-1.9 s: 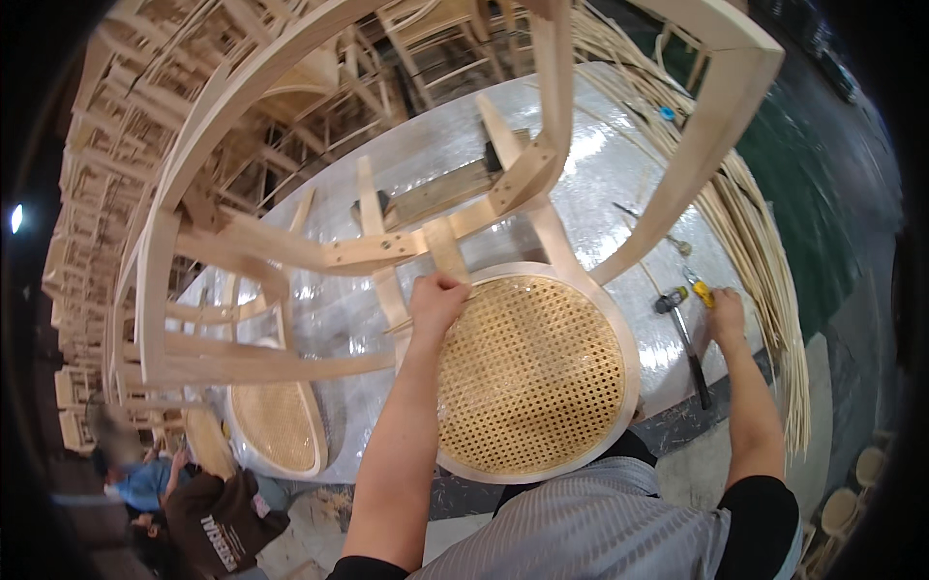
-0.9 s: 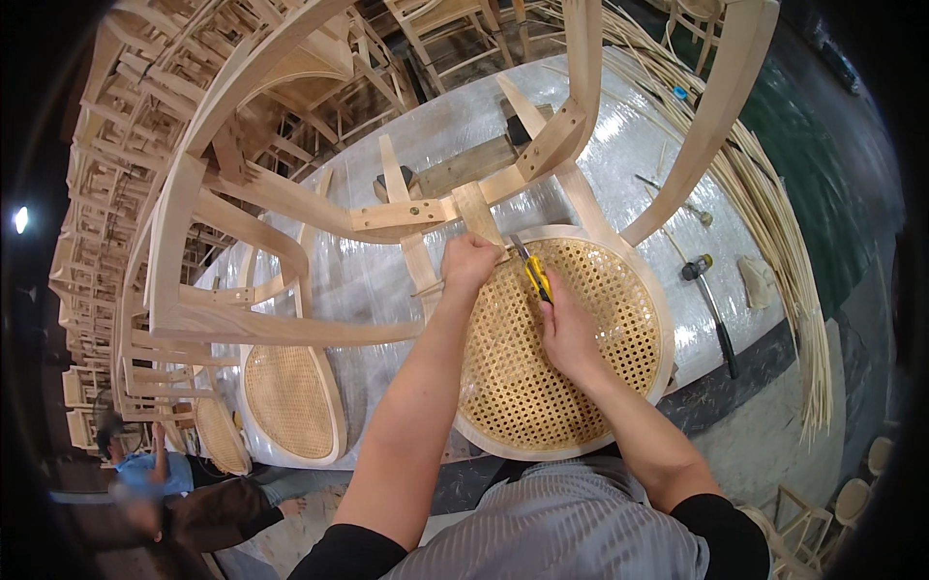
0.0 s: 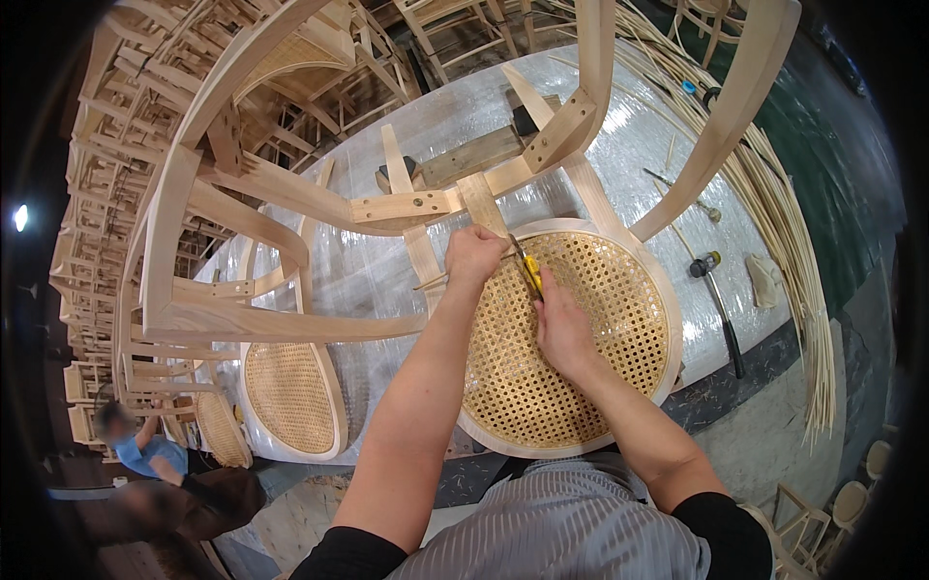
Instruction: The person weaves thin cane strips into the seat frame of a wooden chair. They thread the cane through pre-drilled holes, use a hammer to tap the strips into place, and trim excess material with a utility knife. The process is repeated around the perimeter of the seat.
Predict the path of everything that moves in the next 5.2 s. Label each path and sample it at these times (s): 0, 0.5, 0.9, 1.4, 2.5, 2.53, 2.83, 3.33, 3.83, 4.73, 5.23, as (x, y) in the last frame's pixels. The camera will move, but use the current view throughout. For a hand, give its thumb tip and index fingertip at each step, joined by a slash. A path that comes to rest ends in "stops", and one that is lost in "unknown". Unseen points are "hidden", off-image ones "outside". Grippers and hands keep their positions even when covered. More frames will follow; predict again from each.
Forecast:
yellow utility knife: (528, 270) (533, 269) (534, 268) (527, 266) (533, 269) (535, 269) (533, 260) (548, 270) (535, 260) (561, 264) (557, 270)
left hand: (508, 242)/(500, 244) (507, 244)/(499, 245) (510, 244)/(501, 245) (505, 243)/(492, 240) (511, 244)/(498, 244) (513, 244)/(500, 244) (513, 238)/(504, 238) (524, 237)/(522, 224) (524, 238)/(521, 220) (522, 221)/(518, 211) (514, 242)/(502, 237)
right hand: (543, 303)/(549, 267) (543, 302)/(550, 264) (543, 304)/(549, 264) (541, 308)/(546, 263) (546, 309)/(550, 266) (547, 309)/(551, 266) (549, 300)/(550, 257) (554, 289)/(553, 247) (553, 281)/(546, 241) (563, 296)/(564, 255) (563, 308)/(572, 264)

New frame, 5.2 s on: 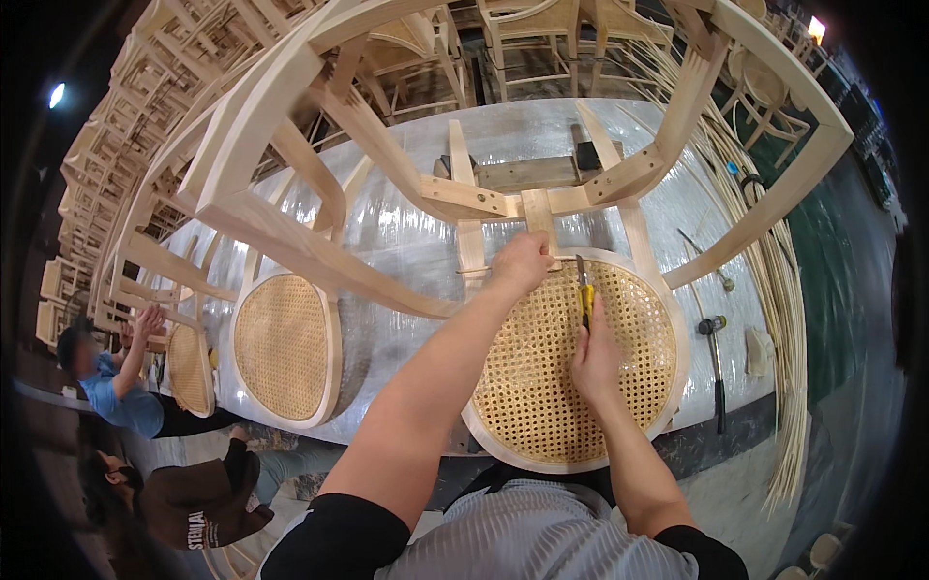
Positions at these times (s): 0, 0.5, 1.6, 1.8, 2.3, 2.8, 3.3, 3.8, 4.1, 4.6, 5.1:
yellow utility knife: (586, 294) (572, 288) (569, 278) (567, 284) (569, 283) (569, 277) (567, 276) (565, 280) (569, 295) (564, 278) (566, 275)
thin cane strip: (483, 270) (481, 270) (481, 270) (478, 272) (480, 269) (482, 268) (479, 268) (475, 272) (475, 276) (474, 260) (506, 249)
left hand: (551, 261)/(540, 254) (548, 261)/(533, 247) (550, 261)/(536, 248) (548, 263)/(535, 253) (551, 263)/(538, 254) (552, 262)/(540, 254) (551, 263)/(538, 255) (550, 262)/(537, 254) (548, 265)/(537, 257) (548, 253)/(534, 246) (566, 274)/(572, 303)
right hand: (584, 330)/(601, 292) (571, 321)/(586, 285) (570, 319)/(584, 278) (566, 321)/(581, 281) (566, 323)/(582, 282) (568, 320)/(583, 281) (565, 322)/(581, 281) (568, 323)/(580, 280) (568, 327)/(581, 286) (569, 324)/(579, 281) (558, 322)/(577, 280)

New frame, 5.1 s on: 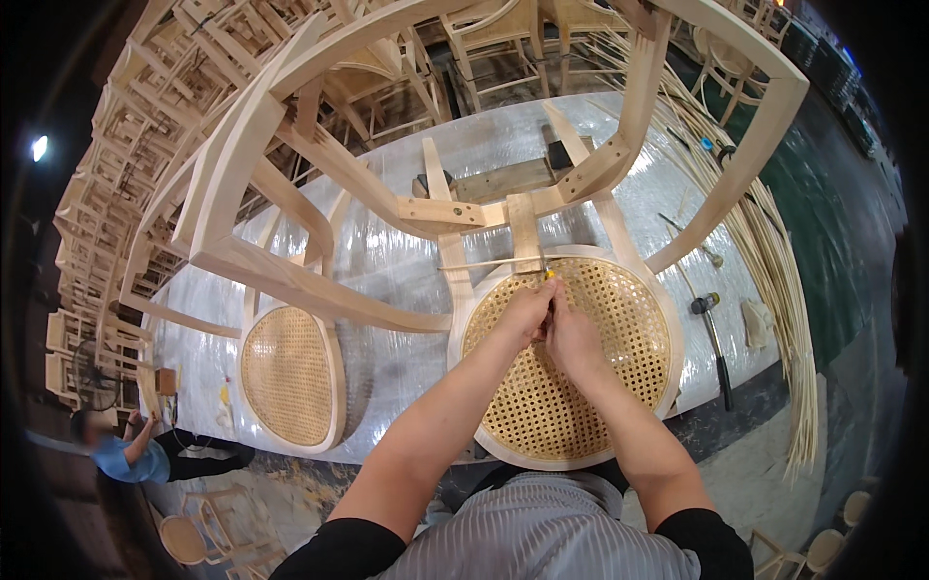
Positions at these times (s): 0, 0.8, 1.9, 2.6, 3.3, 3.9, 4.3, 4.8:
yellow utility knife: (549, 274) (542, 274) (542, 291) (549, 272) (545, 273) (550, 269) (524, 274) (425, 392)
black-handled mallet: (716, 344) (716, 344) (716, 344) (718, 352) (575, 279) (580, 279) (583, 276) (721, 332)
left hand: (548, 273)/(558, 301) (544, 276)/(556, 298) (538, 275)/(546, 301) (537, 273)/(538, 293) (540, 272)/(544, 294) (539, 270)/(547, 294) (527, 276)/(527, 291) (444, 382)/(436, 382)
right hand: (547, 321)/(561, 277) (541, 318)/(555, 274) (673, 307)/(675, 294) (702, 394)/(711, 386) (600, 318)/(602, 298) (604, 317)/(607, 294) (603, 325)/(605, 304) (707, 353)/(703, 365)

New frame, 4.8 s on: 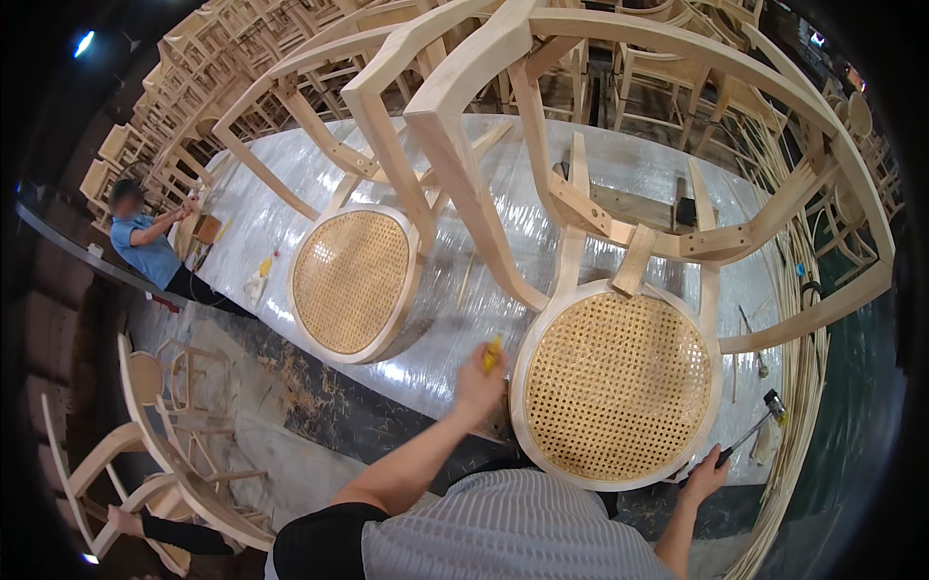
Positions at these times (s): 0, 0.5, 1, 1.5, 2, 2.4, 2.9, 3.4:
yellow utility knife: (492, 354) (469, 291) (531, 430) (728, 383) (720, 398) stops
black-handled mallet: (746, 435) (741, 433) (754, 411) (750, 414) (759, 424) stops
small wooden block: (634, 260) (634, 260) (634, 260) (634, 260) (634, 260) (628, 243) (728, 443) (752, 382)
left hand: (516, 354)/(506, 350) (473, 299)/(463, 300) (550, 436)/(548, 433) (739, 400)/(730, 401) (724, 387)/(722, 379) (636, 259)/(612, 227) (725, 465)/(732, 424) (691, 483)/(694, 460)
right hand: (726, 446)/(717, 455) (718, 442)/(712, 454) (739, 426)/(734, 434) (749, 464)/(758, 453) (744, 453)/(745, 443) (713, 447)/(712, 439) (730, 445)/(725, 433) (759, 370)/(762, 359)

